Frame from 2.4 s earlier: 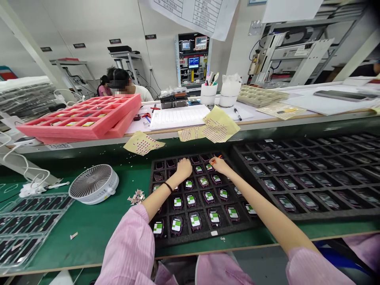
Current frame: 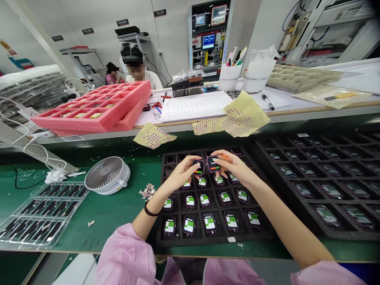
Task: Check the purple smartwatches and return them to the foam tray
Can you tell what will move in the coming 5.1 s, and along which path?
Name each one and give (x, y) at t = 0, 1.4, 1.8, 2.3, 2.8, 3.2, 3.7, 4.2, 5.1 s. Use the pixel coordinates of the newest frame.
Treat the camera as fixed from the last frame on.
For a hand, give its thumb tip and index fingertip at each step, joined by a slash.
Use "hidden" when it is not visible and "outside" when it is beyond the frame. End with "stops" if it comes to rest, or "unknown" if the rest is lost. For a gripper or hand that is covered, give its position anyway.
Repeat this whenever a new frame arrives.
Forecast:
left hand: (201, 164)/(201, 160) (204, 171)/(200, 158) (200, 164)/(201, 160) (201, 164)/(201, 165) (204, 173)/(202, 160) (204, 167)/(202, 163) (201, 165)/(203, 163) (205, 173)/(202, 163) (203, 171)/(203, 160)
right hand: (213, 159)/(210, 157) (212, 163)/(209, 156) (213, 160)/(211, 158) (211, 162)/(211, 160) (211, 168)/(211, 158) (211, 164)/(212, 159) (210, 165)/(213, 159) (213, 163)/(212, 157) (212, 169)/(211, 157)

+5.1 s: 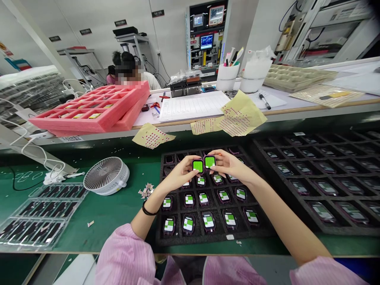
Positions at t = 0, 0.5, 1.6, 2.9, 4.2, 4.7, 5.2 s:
orange stick tool: hidden hidden (214, 164) (224, 156) (258, 167) (254, 171) (216, 168)
purple smartwatch: (198, 166) (198, 165) (200, 172) (204, 173) (206, 172) (205, 173) (201, 172)
purple smartwatch: (210, 162) (213, 161) (206, 169) (209, 171) (210, 172) (210, 172) (207, 169)
left hand: (201, 170)/(201, 159) (197, 166)/(201, 158) (203, 178)/(207, 164) (211, 183)/(209, 163) (213, 183)/(209, 165) (213, 183)/(209, 165) (205, 177)/(206, 161)
right hand: (210, 168)/(209, 156) (211, 161)/(210, 155) (205, 173)/(201, 162) (217, 161)/(211, 153) (241, 162)/(227, 172) (235, 168)/(221, 177) (200, 176)/(216, 171)

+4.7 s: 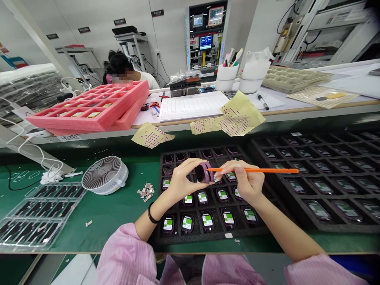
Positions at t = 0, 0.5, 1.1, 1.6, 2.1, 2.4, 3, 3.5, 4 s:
orange stick tool: (253, 170) (216, 167) (229, 161) (230, 149) (236, 154) (236, 152) (232, 155) (226, 158) (227, 156)
purple smartwatch: (205, 172) (200, 171) (196, 161) (195, 167) (195, 167) (195, 167) hidden hidden hidden
purple smartwatch: (210, 171) (206, 168) (215, 163) (211, 165) (211, 165) (211, 165) hidden hidden hidden
purple smartwatch: (166, 183) (166, 183) (166, 183) (166, 183) (166, 183) (164, 183) (199, 162) stops
purple smartwatch: hidden (238, 161) (238, 161) (238, 161) (238, 161) (238, 158) (218, 158) (214, 159) (215, 160)
left hand: (212, 182)/(208, 164) (205, 176)/(206, 161) (204, 170)/(200, 154) (188, 171)/(185, 167) (164, 189)/(168, 180) (167, 188)/(167, 178) (203, 165)/(203, 154) (205, 165)/(204, 158) (203, 162)/(204, 157)
right hand: (235, 167)/(221, 175) (200, 175)/(216, 170) (214, 158)/(223, 161) (222, 154)/(224, 154) (237, 156)/(235, 156) (235, 152)/(231, 153) (214, 153)/(210, 151) (214, 160)/(207, 153) (213, 157)/(208, 154)

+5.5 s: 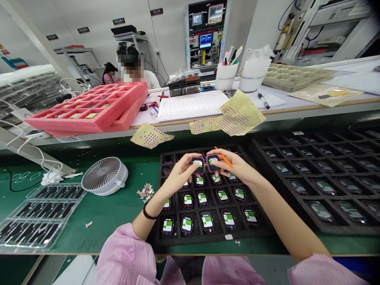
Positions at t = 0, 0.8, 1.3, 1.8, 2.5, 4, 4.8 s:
orange stick tool: (224, 158) (225, 159) (227, 157) (224, 158) (225, 157) (224, 157) (214, 167)
purple smartwatch: (198, 164) (198, 164) (196, 168) (198, 166) (197, 167) (196, 165) (199, 172)
purple smartwatch: (213, 162) (212, 161) (215, 162) (214, 161) (218, 162) (213, 161) (205, 168)
left hand: (201, 163)/(201, 157) (200, 166)/(200, 155) (199, 162)/(200, 161) (203, 172)/(202, 160) (199, 162)/(202, 160) (198, 163)/(200, 156) (202, 176)/(207, 163)
right hand: (211, 162)/(206, 155) (212, 165)/(206, 154) (213, 158)/(208, 155) (211, 168)/(207, 155) (211, 159)/(209, 155) (211, 157)/(206, 154) (204, 170)/(199, 160)

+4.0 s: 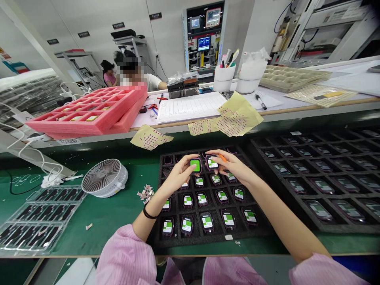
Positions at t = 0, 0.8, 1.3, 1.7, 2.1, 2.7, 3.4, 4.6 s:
orange stick tool: (223, 158) (213, 168) (221, 170) (219, 173) (226, 162) (255, 170) (253, 178) (224, 165)
purple smartwatch: (195, 165) (199, 173) (203, 175) (203, 174) (202, 174) (202, 174) (203, 175) (200, 170)
purple smartwatch: (212, 162) (204, 169) (208, 172) (209, 171) (208, 171) (207, 172) (208, 172) (205, 168)
left hand: (197, 163)/(199, 157) (201, 177)/(206, 163) (205, 180)/(211, 164) (205, 180)/(212, 165) (203, 179)/(208, 162) (202, 179)/(206, 163) (205, 181)/(209, 164) (202, 176)/(205, 161)
right hand: (210, 158)/(205, 155) (203, 171)/(198, 161) (207, 178)/(198, 168) (205, 181)/(197, 167) (215, 162)/(206, 152) (246, 162)/(225, 174) (242, 169)/(219, 180) (206, 172)/(218, 170)

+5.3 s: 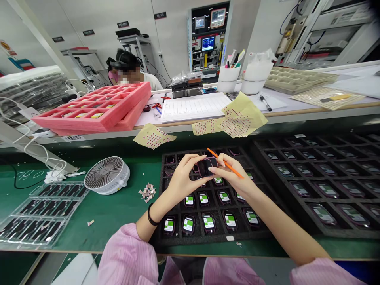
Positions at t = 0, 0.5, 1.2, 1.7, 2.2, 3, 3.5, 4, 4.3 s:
orange stick tool: (225, 163) (228, 161) (229, 160) (230, 159) (228, 160) (243, 159) (232, 160) (208, 172) (206, 172)
purple smartwatch: (204, 168) (202, 165) (197, 170) (199, 171) (201, 170) (232, 165) (230, 165) stops
purple smartwatch: (212, 165) (214, 162) (216, 164) (216, 164) (214, 163) (241, 160) (241, 162) stops
left hand: (211, 178)/(209, 158) (208, 175)/(203, 157) (198, 157)/(202, 164) (199, 158)/(204, 165) (203, 162)/(205, 162) (228, 159)/(230, 159) (197, 170)/(196, 171) (184, 189)/(185, 179) (184, 190)/(187, 180)
right hand: (211, 169)/(224, 168) (215, 160)/(226, 167) (216, 154)/(224, 163) (217, 154)/(224, 163) (213, 160)/(227, 165) (242, 158)/(246, 158) (223, 165)/(230, 165) (203, 176)/(204, 177) (199, 177)/(198, 175)

